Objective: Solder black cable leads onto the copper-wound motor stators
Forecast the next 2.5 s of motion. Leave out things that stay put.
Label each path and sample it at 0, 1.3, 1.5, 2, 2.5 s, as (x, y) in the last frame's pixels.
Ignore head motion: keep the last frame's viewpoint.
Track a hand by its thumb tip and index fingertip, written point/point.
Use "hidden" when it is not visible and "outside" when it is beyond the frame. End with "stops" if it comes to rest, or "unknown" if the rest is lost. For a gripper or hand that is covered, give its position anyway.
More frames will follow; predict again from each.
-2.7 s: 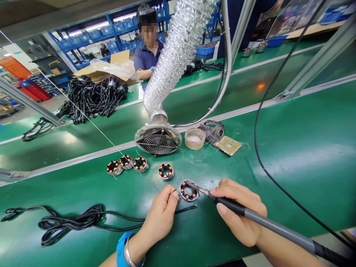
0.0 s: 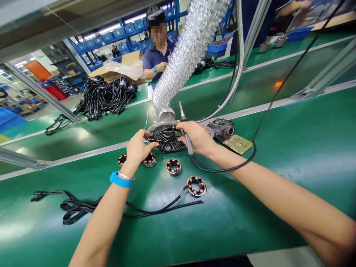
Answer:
soldering iron: (186, 137) (209, 195) (222, 203) (223, 210) (213, 186)
copper-wound stator: (196, 185) (197, 189) (206, 199) (214, 225) (214, 227)
copper-wound stator: (174, 167) (174, 167) (174, 167) (175, 167) (192, 181)
fume extractor nozzle with foil duct: (166, 136) (173, 139) stops
left hand: (157, 144)/(149, 137) (156, 181)/(161, 177) (167, 186)/(171, 187) (173, 175)/(176, 171) (183, 172)/(179, 178)
right hand: (183, 136)/(178, 130) (199, 194)/(194, 187) (210, 207)/(205, 201) (219, 233)/(212, 229) (198, 193)/(199, 175)

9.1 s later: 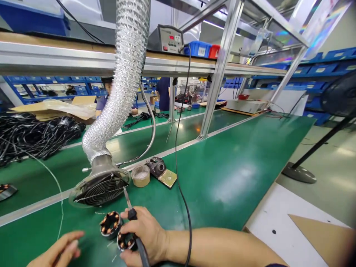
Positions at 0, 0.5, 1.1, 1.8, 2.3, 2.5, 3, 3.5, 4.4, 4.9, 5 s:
soldering iron: (136, 234) (131, 214) (140, 228) (119, 255) (123, 247) (122, 252) (114, 262) (121, 249) (121, 253) (134, 235) (132, 240)
copper-wound stator: (127, 240) (127, 238) (126, 235) (111, 252) hidden hidden hidden hidden hidden (120, 237) (120, 238)
right hand: (123, 259)/(123, 232) (116, 248)/(122, 230) (133, 248)/(124, 226) (108, 256)/(96, 254) (106, 259)/(102, 242) (109, 256)/(102, 242) (103, 262)/(91, 256) (113, 244)/(103, 247) (109, 250)/(100, 254) (124, 231)/(115, 225) (123, 239)/(116, 228)

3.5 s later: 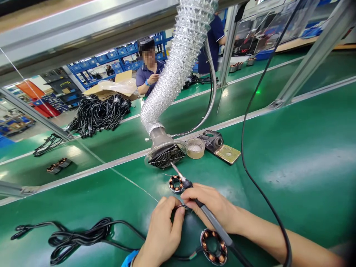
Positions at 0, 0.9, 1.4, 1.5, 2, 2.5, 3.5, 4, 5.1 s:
soldering iron: (202, 208) (204, 211) (209, 199) (206, 202) (221, 203) (227, 190) (228, 204) (226, 204) hidden
black power cable: (81, 237) (84, 235) (83, 234) (82, 234) (83, 234) (93, 227) (94, 226) (94, 225) hidden
left hand: (182, 208)/(183, 216) (184, 205)/(181, 218) (176, 198)/(172, 205) (174, 199)/(171, 203) (174, 199)/(174, 205) stops
right hand: (192, 201)/(185, 202) (191, 205)/(185, 207) (195, 193)/(189, 187) (194, 197)/(188, 189) (203, 194)/(192, 181) (206, 189)/(201, 188) (210, 203)/(199, 197) (208, 204)/(198, 198) unknown

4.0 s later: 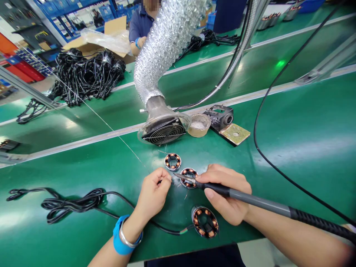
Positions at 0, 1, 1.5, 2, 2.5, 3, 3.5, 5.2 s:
soldering iron: (234, 194) hidden hidden (185, 189) (210, 190) (241, 182) (237, 195) (204, 194)
black power cable: (74, 204) hidden hidden (47, 227) (60, 214) (62, 211) stops

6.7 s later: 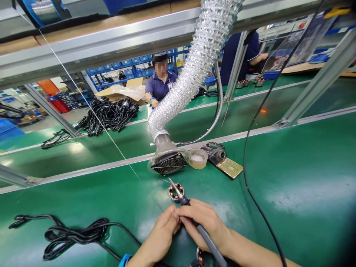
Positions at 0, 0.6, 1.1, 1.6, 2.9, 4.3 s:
soldering iron: (199, 227) (202, 226) (213, 224) (203, 223) (237, 227) (241, 247)
black power cable: (76, 236) (79, 234) (79, 234) (80, 233) (85, 229) (86, 228)
right hand: (187, 217)/(177, 215) (188, 216)/(179, 213) (192, 223)/(188, 216) (189, 210)/(184, 210) (214, 221)/(207, 216) (216, 236)/(207, 229)

